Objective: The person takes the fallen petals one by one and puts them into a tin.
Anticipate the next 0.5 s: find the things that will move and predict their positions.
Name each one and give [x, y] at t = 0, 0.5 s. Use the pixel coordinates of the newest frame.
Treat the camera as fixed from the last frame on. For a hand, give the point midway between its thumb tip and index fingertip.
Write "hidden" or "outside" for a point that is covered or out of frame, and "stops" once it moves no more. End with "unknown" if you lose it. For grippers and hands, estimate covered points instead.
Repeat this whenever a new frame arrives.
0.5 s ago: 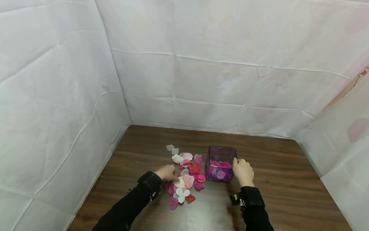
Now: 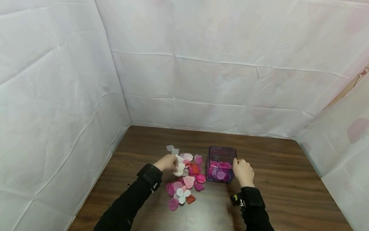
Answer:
cream petal: [179, 169] [205, 151]
left hand: [175, 172] [200, 155]

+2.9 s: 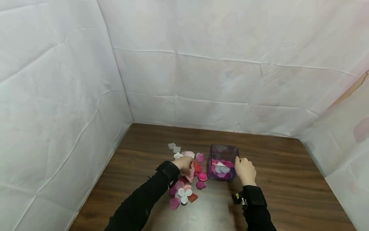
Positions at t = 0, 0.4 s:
light pink petal: [190, 175] [201, 161]
left hand: [188, 173] [198, 161]

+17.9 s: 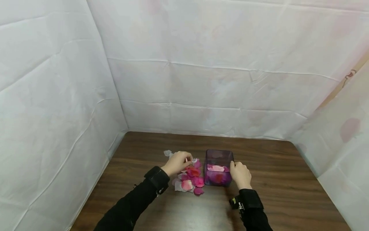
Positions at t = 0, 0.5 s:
white lobed petal: [192, 161] [219, 158]
left hand: [192, 165] [216, 160]

